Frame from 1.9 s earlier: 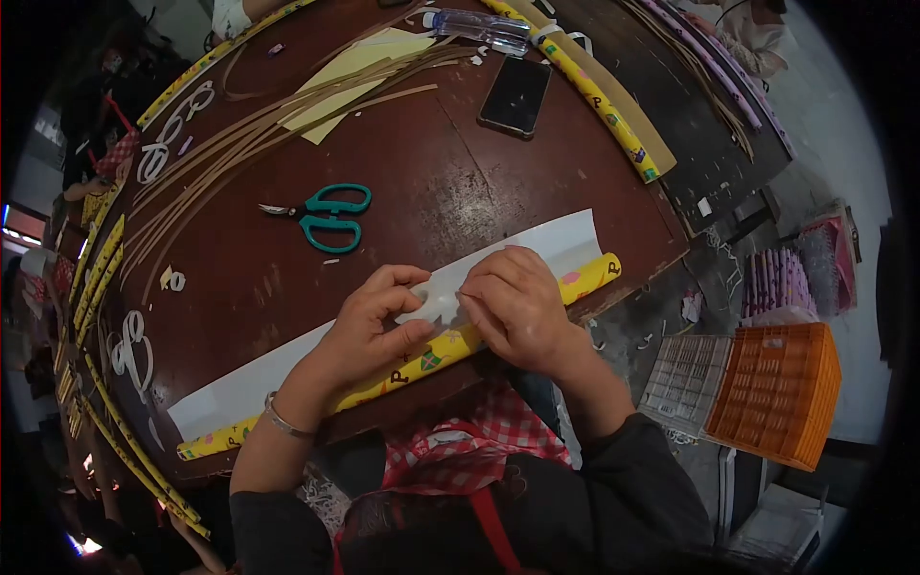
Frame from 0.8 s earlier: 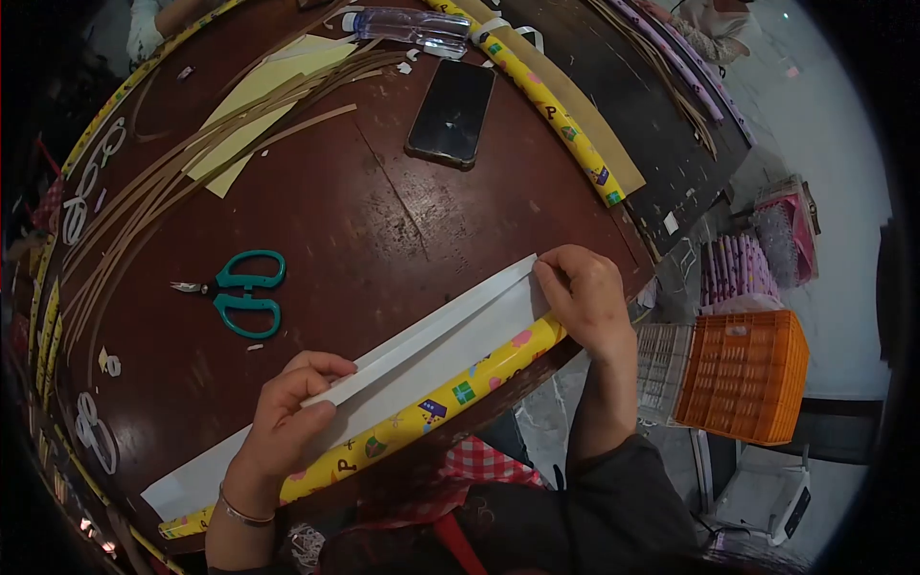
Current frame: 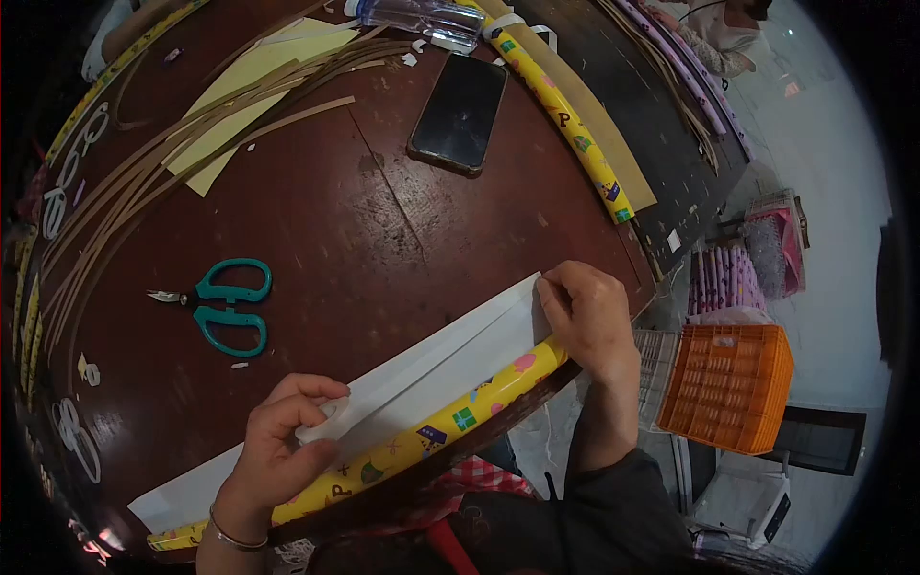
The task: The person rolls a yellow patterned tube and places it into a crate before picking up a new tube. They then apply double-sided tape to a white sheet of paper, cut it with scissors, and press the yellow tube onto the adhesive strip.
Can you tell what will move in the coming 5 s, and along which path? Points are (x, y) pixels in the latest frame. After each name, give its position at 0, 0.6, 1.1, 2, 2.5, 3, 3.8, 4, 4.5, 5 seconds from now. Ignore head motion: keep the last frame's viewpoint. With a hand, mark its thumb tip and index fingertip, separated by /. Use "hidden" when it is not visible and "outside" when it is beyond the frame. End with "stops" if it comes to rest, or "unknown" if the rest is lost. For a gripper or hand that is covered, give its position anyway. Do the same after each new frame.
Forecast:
white double-sided tape roll: (322, 420) (324, 419) (326, 418) (290, 438) (276, 428) (229, 452) (167, 495) (165, 493) (167, 486) (168, 484)
left hand: (335, 451)/(327, 439) (341, 452)/(321, 440) (343, 452)/(325, 440) (316, 452)/(295, 446) (303, 443)/(282, 429) (264, 471)/(230, 453) (180, 490)/(169, 504) (179, 486)/(166, 503) stops
right hand: (543, 287)/(550, 288) (544, 287)/(553, 287) (548, 291)/(549, 282) (491, 366)/(492, 323) (464, 385)/(480, 321) (470, 380)/(481, 323) (493, 366)/(489, 318) (500, 359)/(493, 314) stops

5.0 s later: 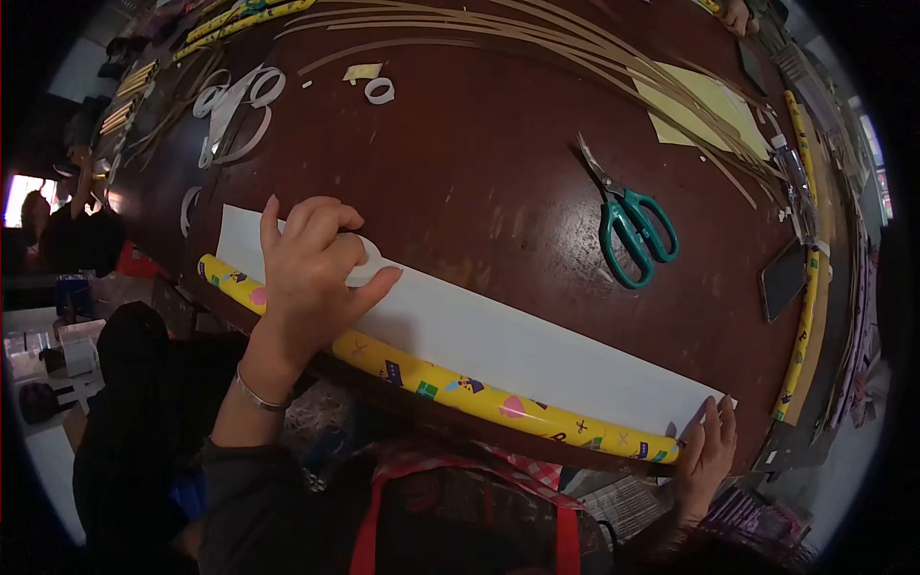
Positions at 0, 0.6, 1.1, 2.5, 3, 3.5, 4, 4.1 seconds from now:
white double-sided tape roll: (361, 260) (370, 260) (383, 268) (367, 257) (371, 262) (367, 263) (360, 270) (360, 270)
yellow patterned tube with white paper flap: (467, 392) (467, 392) (436, 344) (506, 375) (504, 384) (482, 373) (529, 387) (542, 397)
left hand: (378, 275)/(349, 273) (386, 272)/(353, 268) (395, 272)/(369, 259) (395, 263)/(361, 255) (384, 271)/(363, 260) (390, 281)/(363, 260) (530, 349)/(532, 320) (591, 354)/(605, 326)
right hand: (700, 429)/(711, 403) (700, 424)/(716, 400) (389, 389)/(398, 320) (604, 443)/(641, 419) (526, 442)/(557, 410) (445, 405)/(456, 361) (459, 407)/(461, 375) (464, 410)/(463, 381)

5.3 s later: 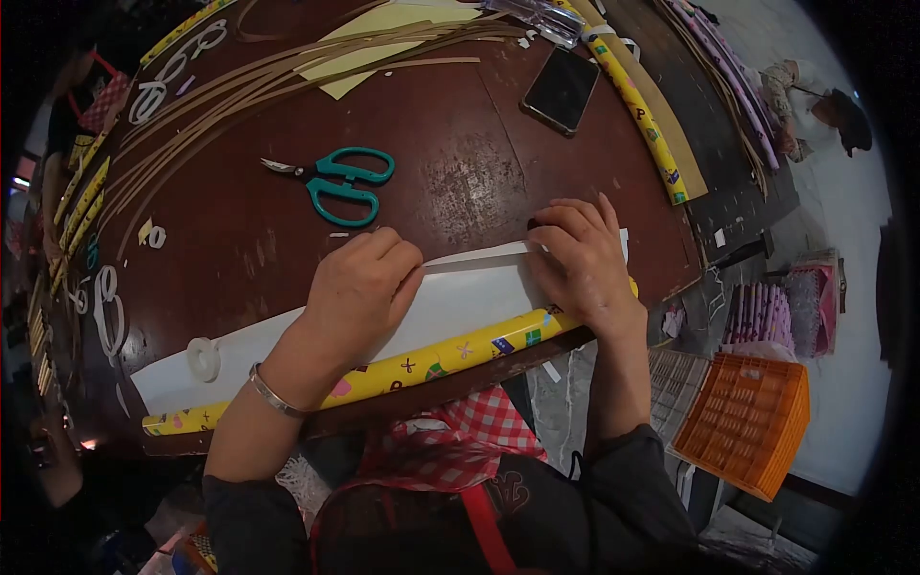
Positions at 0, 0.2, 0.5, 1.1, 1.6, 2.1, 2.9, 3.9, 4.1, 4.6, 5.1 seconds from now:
yellow patterned tube with white paper flap: (410, 368) (410, 368) (410, 368) (438, 358) (411, 365) (392, 368) hidden (394, 364) (395, 372) (395, 393) (392, 393)
left hand: (415, 275)/(409, 272) (415, 278)/(409, 275) (417, 286)/(409, 279) (423, 290)/(412, 271) (373, 281)/(355, 255) (375, 310)/(356, 292) (398, 278)/(393, 273) (395, 308)/(385, 261) (379, 301)/(370, 254) (367, 299)/(362, 273) (366, 300)/(359, 290)
right hand: (537, 257)/(533, 239) (545, 253)/(543, 234) (567, 253)/(568, 232) (546, 312)/(557, 284) (544, 309)/(557, 280) (546, 307)/(556, 276) unknown

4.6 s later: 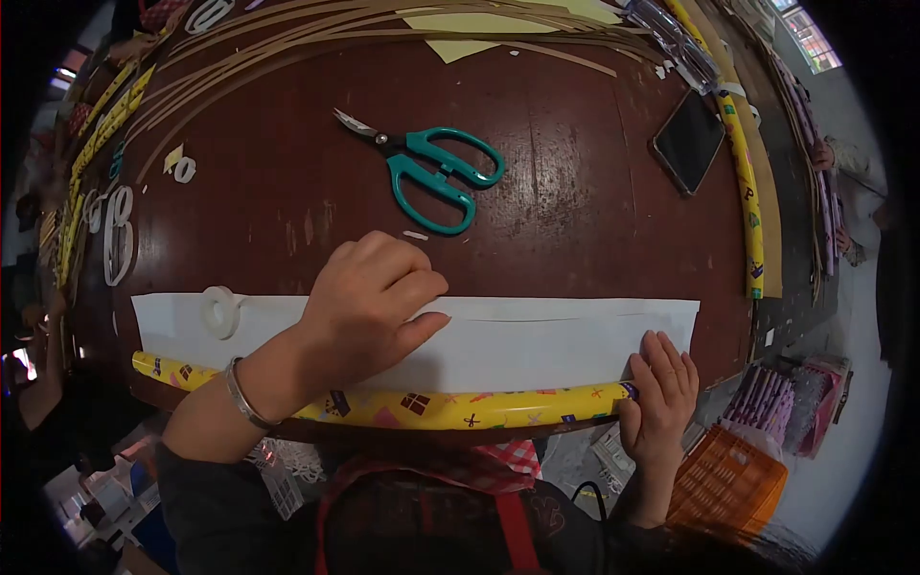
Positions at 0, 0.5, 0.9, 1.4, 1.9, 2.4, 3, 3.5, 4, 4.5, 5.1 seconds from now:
teal-handled scissors: (427, 167) (427, 167) (427, 167) (427, 167) (427, 167) (427, 167) (663, 227) (616, 424) (618, 418) (616, 417) (614, 407)
yellow patterned tube with white paper flap: (424, 411) (420, 409) (417, 407) (482, 404) (484, 406) (398, 469) stops
left hand: (430, 318)/(435, 292) (429, 321)/(426, 311) (436, 311)/(441, 295) (578, 342)/(574, 317) (585, 326)/(585, 310) (573, 307)/(588, 286) (566, 310)/(561, 295) (566, 322)/(562, 299) (567, 330)/(561, 302) (569, 321)/(560, 296) (565, 321)/(559, 294)

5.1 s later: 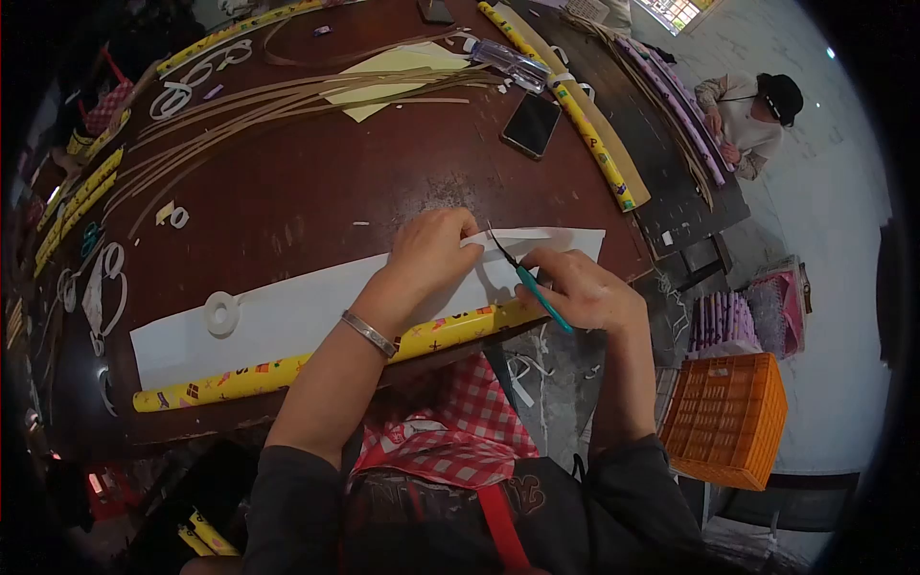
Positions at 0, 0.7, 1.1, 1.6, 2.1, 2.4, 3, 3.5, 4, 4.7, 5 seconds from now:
teal-handled scissors: (530, 285) (565, 255) (585, 205) (590, 219) stops
short strip of white tape: hidden (474, 237) (475, 239) (476, 239) (468, 232) (443, 240) (391, 258) (386, 261) (377, 265) (352, 271) (363, 239)
left hand: (474, 249)/(465, 237) (471, 251)/(462, 239) (473, 253)/(463, 239) (470, 251)/(462, 241) (470, 242)/(460, 234) (419, 229)/(419, 220) (358, 263)/(357, 254) (351, 274)/(352, 267) (336, 279)/(336, 274) (295, 286)/(297, 284) (339, 260)/(344, 238)
right hand: (524, 289)/(526, 272) (556, 264)/(558, 241) (567, 213)/(572, 192) (593, 227)/(588, 204) (469, 302)/(469, 284) (468, 309)/(467, 289) stops

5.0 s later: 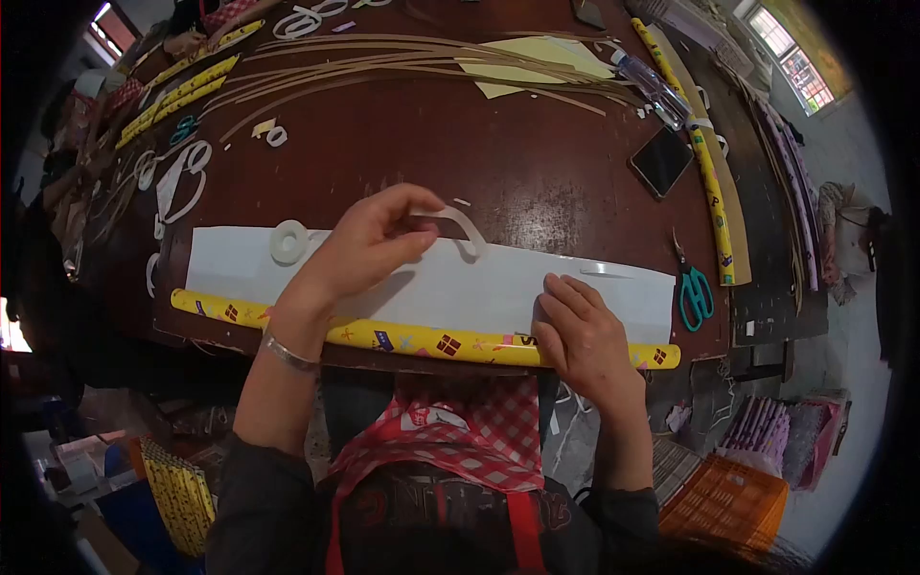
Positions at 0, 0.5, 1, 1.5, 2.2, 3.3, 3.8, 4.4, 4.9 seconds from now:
teal-handled scissors: (691, 286) (691, 286) (691, 286) (692, 285) (707, 292) (541, 317) (525, 308) (519, 309) (530, 309)
short strip of white tape: (460, 220) (465, 230) (462, 240) (460, 237) (438, 228) (460, 242) (466, 240) (450, 233) (460, 209)
left hand: (428, 233)/(440, 212) (461, 194)/(473, 175) (445, 253)/(438, 236) (439, 230)/(440, 215) (364, 155)/(369, 136) (442, 247)/(448, 231) (453, 245)/(450, 235) (462, 243)/(458, 232) (457, 223)/(450, 215)
right hand: (540, 330)/(547, 305) (541, 328)/(545, 306) (542, 326)/(547, 305) (705, 302)/(718, 286) (707, 320)/(720, 288) (537, 346)/(565, 297) (521, 332)/(558, 302) (516, 329)/(550, 314) (528, 329)/(556, 316)

